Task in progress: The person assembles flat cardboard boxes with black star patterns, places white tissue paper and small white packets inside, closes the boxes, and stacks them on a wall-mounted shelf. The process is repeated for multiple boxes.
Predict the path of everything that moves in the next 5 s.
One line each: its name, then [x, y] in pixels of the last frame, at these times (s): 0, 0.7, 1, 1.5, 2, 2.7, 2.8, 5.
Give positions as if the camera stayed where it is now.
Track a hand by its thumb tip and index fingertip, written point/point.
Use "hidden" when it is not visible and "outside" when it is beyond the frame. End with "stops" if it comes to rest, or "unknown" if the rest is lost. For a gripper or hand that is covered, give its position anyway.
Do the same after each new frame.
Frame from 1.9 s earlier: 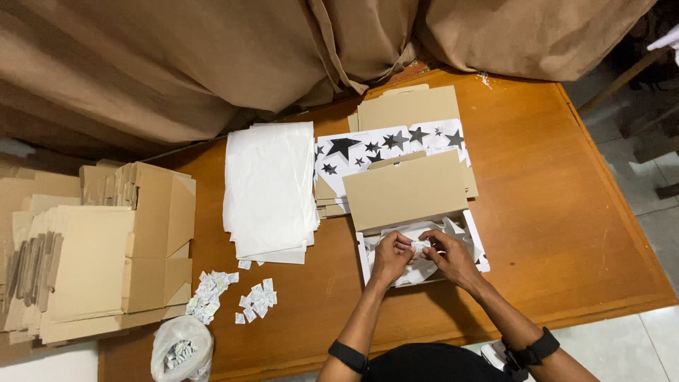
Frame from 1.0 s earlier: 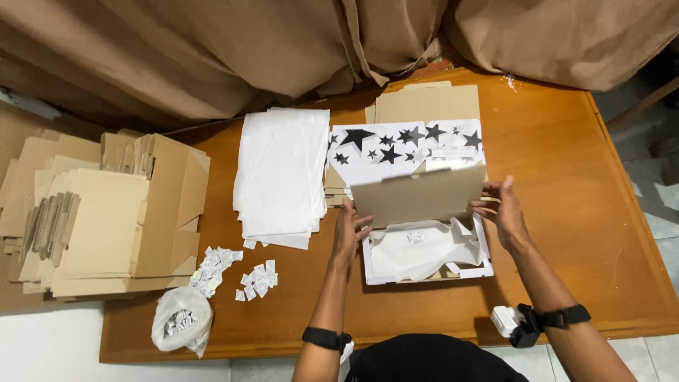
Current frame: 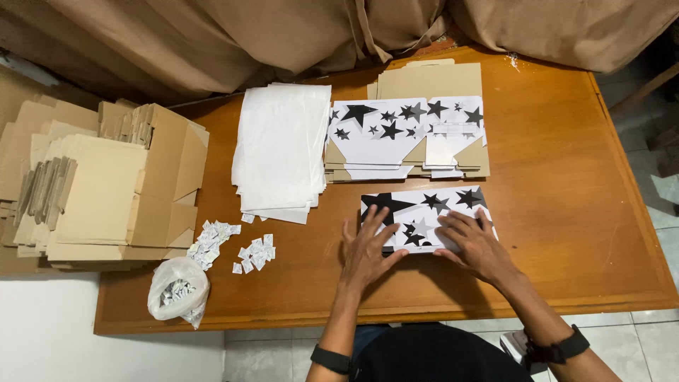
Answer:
star-patterned cardboard shoebox: [426, 220] [428, 219] [428, 217] [425, 214] [425, 217] [423, 221] [420, 223] outside
left hand: [408, 254]/[398, 229] [406, 253]/[411, 240] [404, 252]/[410, 242] [412, 252]/[414, 240] [416, 256]/[414, 243] [416, 257]/[415, 251] [427, 271]/[420, 261] unknown
right hand: [436, 254]/[439, 228] [437, 251]/[436, 235] [438, 252]/[435, 239] [441, 253]/[425, 245] [438, 257]/[426, 246] [430, 257]/[428, 235] [445, 241]/[446, 222] outside

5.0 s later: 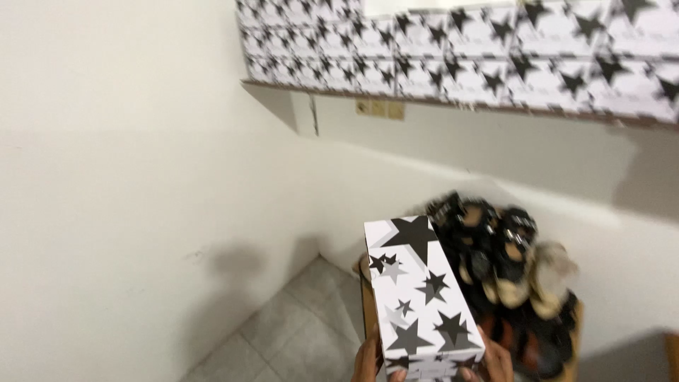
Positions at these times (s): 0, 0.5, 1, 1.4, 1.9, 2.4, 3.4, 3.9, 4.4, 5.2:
star-patterned cardboard shoebox: [419, 297] [377, 210] [353, 115] [349, 53] [327, 3] outside [291, 3] [295, 6] [293, 17] hidden
right hand: [465, 363]/[479, 330] [437, 243]/[432, 238] unknown

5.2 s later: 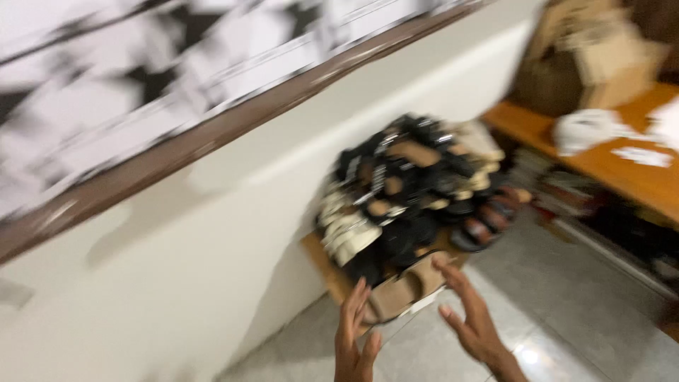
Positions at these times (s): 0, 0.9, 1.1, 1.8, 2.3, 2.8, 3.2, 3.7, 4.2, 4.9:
left hand: [375, 323]/[358, 284] outside outside outside outside outside outside outside outside outside
right hand: [439, 305]/[440, 265] outside outside outside outside outside outside outside outside outside

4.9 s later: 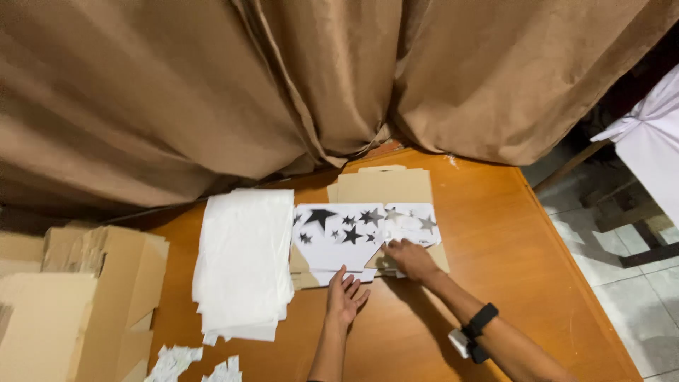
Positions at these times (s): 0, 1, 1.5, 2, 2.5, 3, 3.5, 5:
star-patterned folding cardboard box: [367, 230] [374, 273] [382, 317] [360, 333] [361, 330] [370, 331] stops
left hand: [343, 267]/[342, 269] [339, 338]/[326, 298] outside/[310, 333] outside/[315, 337] outside/[329, 334] outside/[345, 333] [366, 373]/[340, 328] [368, 371]/[343, 325]
right hand: [395, 265]/[384, 248] [415, 339]/[436, 297] [421, 362]/[427, 311] outside/[378, 347] outside/[365, 350] outside/[379, 345] outside/[384, 369] outside/[393, 375]

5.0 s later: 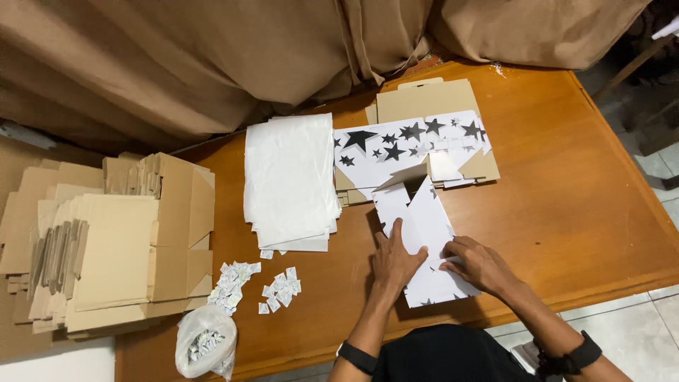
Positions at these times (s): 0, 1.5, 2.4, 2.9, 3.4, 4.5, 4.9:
star-patterned folding cardboard box: [423, 242] [428, 250] [433, 254] [431, 247] [428, 253] [422, 210] [420, 219]
left hand: [426, 252]/[397, 218] [430, 257]/[391, 221] [431, 251]/[399, 222] [432, 250]/[391, 202] [421, 251]/[393, 185] [378, 248]/[339, 214] [394, 268]/[358, 232]
right hand: [442, 267]/[449, 257] [434, 198]/[403, 190] [440, 234]/[418, 218] [457, 233]/[463, 210] [472, 267]/[467, 288] [483, 238]/[498, 217] [480, 252]/[484, 245]

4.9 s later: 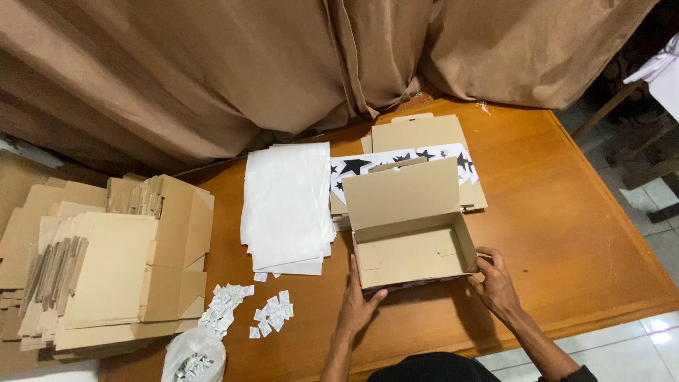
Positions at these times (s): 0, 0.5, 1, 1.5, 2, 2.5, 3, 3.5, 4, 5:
star-patterned folding cardboard box: [412, 244] [415, 244] [428, 238] stops
white tissue paper sheet: [286, 205] [286, 205] [286, 205] [286, 205] [286, 205] [286, 205] [279, 194] [261, 192] [302, 242] [414, 236]
left hand: [387, 291]/[352, 255] [393, 290]/[360, 259] [383, 308]/[351, 282] [367, 327]/[339, 310] [314, 304]/[295, 290] [296, 272]/[286, 261] [298, 259]/[294, 256] [283, 258]/[281, 261] [278, 265]/[290, 263] [360, 257]/[354, 254]
right hand: [469, 276]/[473, 269] [475, 275]/[476, 263] [480, 275]/[481, 238] [403, 293]/[394, 256] [340, 287]/[336, 256] [308, 260]/[308, 238] [311, 252]/[303, 234] [293, 235]/[290, 231] [347, 240]/[343, 240] [478, 235]/[481, 235]

